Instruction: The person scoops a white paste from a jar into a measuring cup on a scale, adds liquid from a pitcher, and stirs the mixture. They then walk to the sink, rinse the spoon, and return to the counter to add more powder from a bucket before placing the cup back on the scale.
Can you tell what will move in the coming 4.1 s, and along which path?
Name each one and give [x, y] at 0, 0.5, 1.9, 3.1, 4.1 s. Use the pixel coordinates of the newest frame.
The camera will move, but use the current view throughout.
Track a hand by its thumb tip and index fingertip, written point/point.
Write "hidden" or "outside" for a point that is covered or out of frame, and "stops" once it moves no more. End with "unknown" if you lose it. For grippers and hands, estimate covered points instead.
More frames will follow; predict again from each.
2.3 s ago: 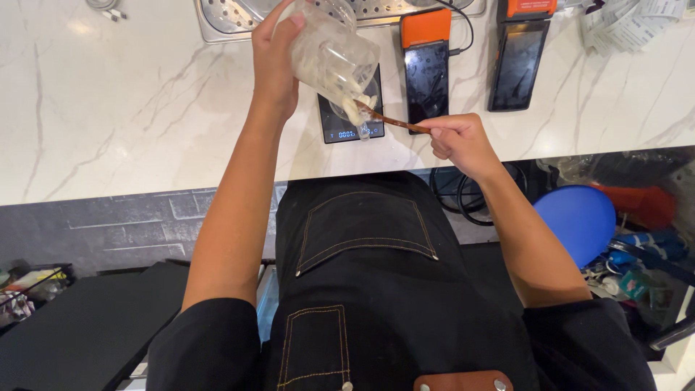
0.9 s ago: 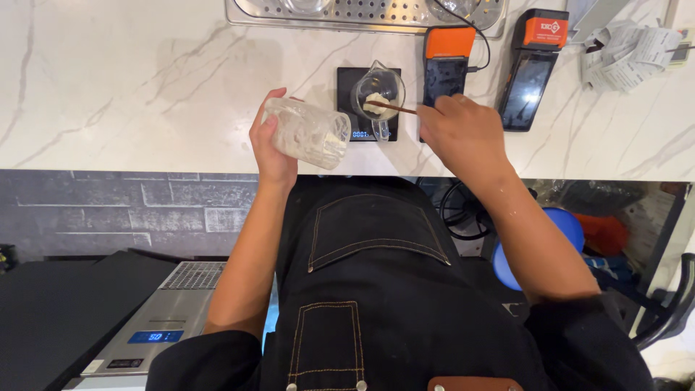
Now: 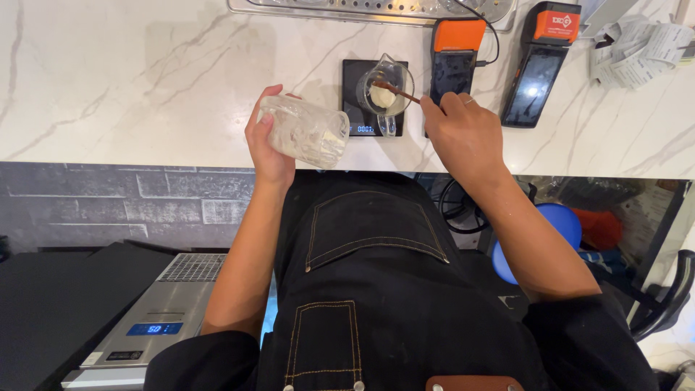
clear handled jar with white paste residue: [305, 131] [308, 133] [312, 141] [306, 147] [314, 142]
long wooden spoon: [413, 99] [414, 103] [409, 101] [389, 78] [418, 129]
left hand: [267, 113]/[280, 86] [271, 115]/[284, 87] [275, 125]/[289, 96] [265, 133]/[278, 102] [274, 128]/[287, 97]
right hand: [433, 119]/[427, 99] [437, 124]/[428, 103] [425, 113]/[426, 109] [399, 84]/[401, 78] [430, 154]/[430, 151]

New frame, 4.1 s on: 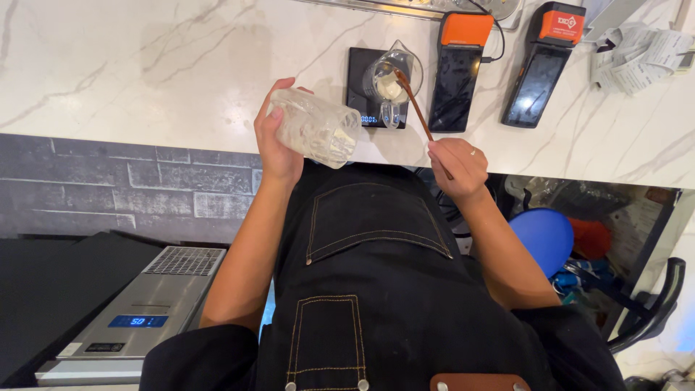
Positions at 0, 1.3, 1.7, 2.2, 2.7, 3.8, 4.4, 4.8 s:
clear handled jar with white paste residue: [316, 127] [329, 127] [328, 134] [336, 131] [339, 128] [354, 120] [361, 120] [366, 113]
long wooden spoon: [421, 119] [450, 209] [401, 198] [389, 176] [381, 178] [405, 160] [419, 155] [402, 157]
left hand: [277, 109]/[291, 80] [281, 99]/[312, 68] [279, 100]/[324, 69] [291, 91]/[342, 69] [302, 82]/[352, 67] [310, 71]/[353, 56] [321, 69]/[358, 58] [325, 65]/[354, 58]
right hand: [432, 145]/[433, 141] [488, 249]/[484, 229] [415, 239]/[421, 219] [399, 208]/[400, 186] [405, 214]/[394, 192] [411, 196]/[410, 174] [425, 188]/[425, 173] [408, 192]/[409, 169]

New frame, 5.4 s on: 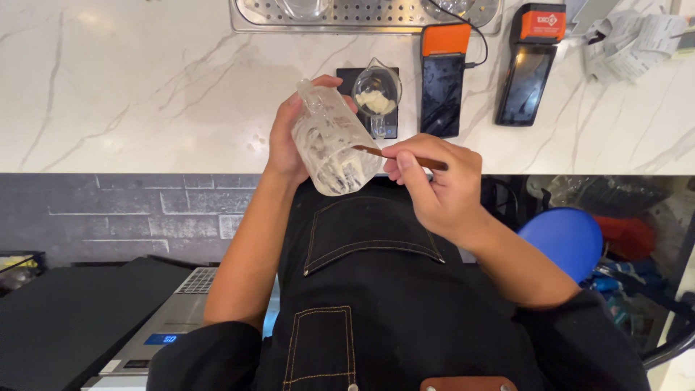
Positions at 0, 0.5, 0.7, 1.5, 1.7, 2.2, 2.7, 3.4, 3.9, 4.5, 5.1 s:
clear handled jar with white paste residue: [335, 141] [344, 138] [346, 143] [360, 159] [356, 160] [324, 148] [347, 145] [345, 143] [334, 157] [344, 134] [344, 135]
long wooden spoon: [389, 155] [400, 144] [400, 151] [392, 174] [401, 172] [452, 178] [459, 172] [450, 157] [408, 181] [399, 157] [444, 171]
left hand: [296, 94]/[337, 82] [298, 109]/[329, 86] [273, 132]/[334, 97] [302, 204]/[323, 144] [287, 205]/[312, 140] [240, 136]/[297, 99] [267, 107]/[325, 93] [266, 116]/[319, 93] [263, 113]/[323, 104] [271, 110]/[318, 88] [276, 101]/[320, 86]
right hand: [401, 149]/[390, 149] [435, 137]/[415, 141] [433, 144]/[419, 148] [412, 174]/[406, 172] [435, 165]/[426, 168] [527, 172]/[502, 173] [507, 177]/[482, 174] [516, 149]/[492, 157] [451, 186]/[430, 181] [455, 145]/[447, 153] [500, 172]/[476, 172]

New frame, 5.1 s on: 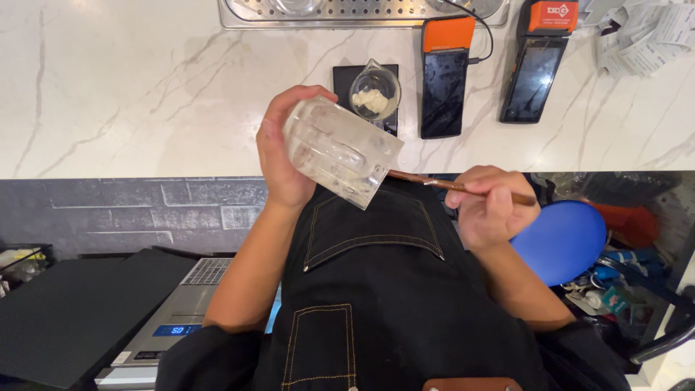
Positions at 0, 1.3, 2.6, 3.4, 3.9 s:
clear handled jar with white paste residue: [341, 151] [276, 138] [288, 145] [296, 144] [294, 149]
long wooden spoon: [445, 185] [405, 109] [398, 126] [430, 140] [387, 120]
left hand: [269, 120]/[315, 99] [206, 127]/[242, 97] [220, 134]/[255, 104] [229, 130]/[265, 103] [226, 138]/[263, 111]
right hand: [503, 188]/[478, 185] [420, 117]/[424, 112] [413, 142]/[418, 138] [459, 149]/[460, 151] [393, 127]/[398, 123]

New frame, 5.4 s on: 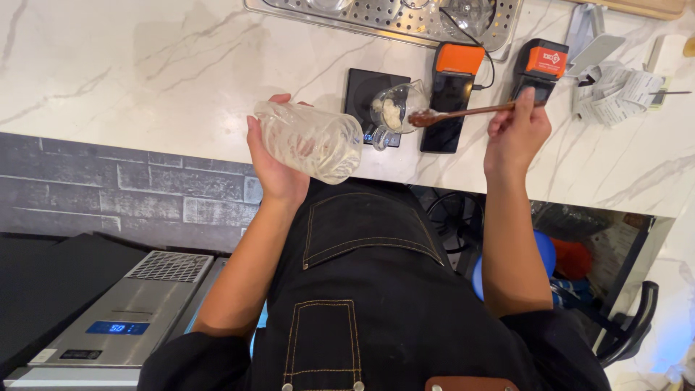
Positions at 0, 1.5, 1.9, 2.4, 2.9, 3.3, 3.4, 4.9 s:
clear handled jar with white paste residue: [311, 141] [312, 140] [297, 143] [357, 174] [302, 151] [294, 105] stops
long wooden spoon: [476, 111] [463, 127] [429, 120] [414, 84] stops
left hand: [248, 117]/[286, 97] [252, 114]/[295, 101] [252, 129]/[292, 121] [312, 146]/[337, 133] [270, 122]/[264, 146] [262, 91]/[256, 111] [263, 94]/[261, 110] [365, 31]/[369, 15]
right hand: [532, 90]/[516, 108] [506, 139]/[498, 140] [434, 152]/[456, 119] [338, 204]/[363, 145] [326, 185]/[337, 147] [379, 176]/[399, 143] [378, 174]/[399, 142] [398, 161]/[398, 155]

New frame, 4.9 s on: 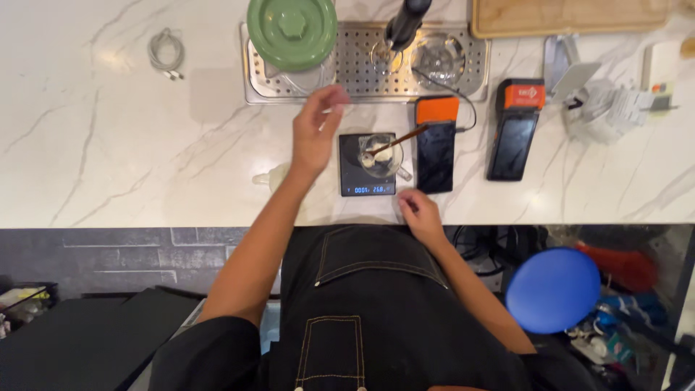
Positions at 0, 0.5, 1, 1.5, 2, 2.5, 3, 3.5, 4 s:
clear pitcher with green lid: [295, 46] [307, 32] [279, 48] [255, 37] [249, 47] [241, 65] [304, 134] [310, 140] [313, 138]
left hand: [341, 109]/[342, 96] [336, 48]/outside [254, 85]/[302, 24] [264, 99]/[255, 86] [248, 83]/[267, 100] [200, 79]/[207, 107] [276, 137]/[240, 139] [310, 158]/[273, 152] [319, 156]/[281, 150]
right hand: [401, 202]/[401, 196] [401, 199]/[401, 198] [402, 198]/[400, 199] [397, 197]/[398, 202] [391, 191]/[396, 200] [395, 190]/[399, 200] [400, 199]/[402, 202] stops

